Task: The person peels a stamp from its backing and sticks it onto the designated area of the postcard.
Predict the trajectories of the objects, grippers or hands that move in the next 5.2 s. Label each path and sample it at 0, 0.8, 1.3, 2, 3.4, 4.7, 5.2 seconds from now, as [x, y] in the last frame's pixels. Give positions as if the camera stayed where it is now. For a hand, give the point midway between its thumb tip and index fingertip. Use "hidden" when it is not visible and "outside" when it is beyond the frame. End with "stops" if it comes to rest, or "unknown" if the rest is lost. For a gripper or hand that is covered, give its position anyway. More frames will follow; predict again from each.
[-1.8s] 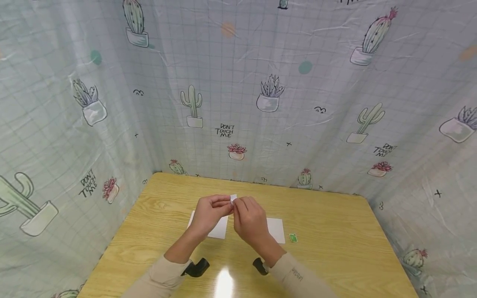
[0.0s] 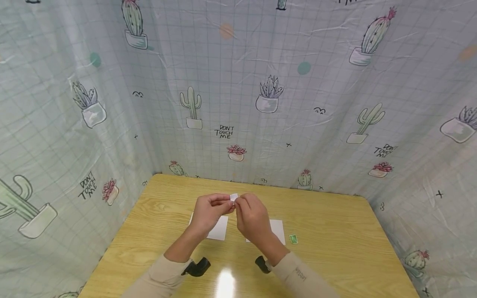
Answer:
small white stamp backing paper: hidden [236, 199] [239, 199] [243, 197] [241, 218] [234, 248] [234, 248]
right hand: [234, 203] [238, 202] [241, 201] [246, 199] [243, 221] [237, 226] [236, 211]

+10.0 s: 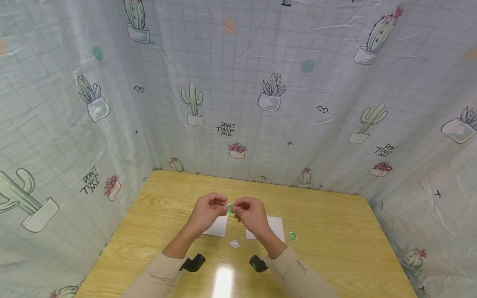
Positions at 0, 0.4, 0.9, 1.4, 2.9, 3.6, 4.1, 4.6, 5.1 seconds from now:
left hand: [226, 205] [222, 205] [210, 205] [201, 209] [195, 214] unknown

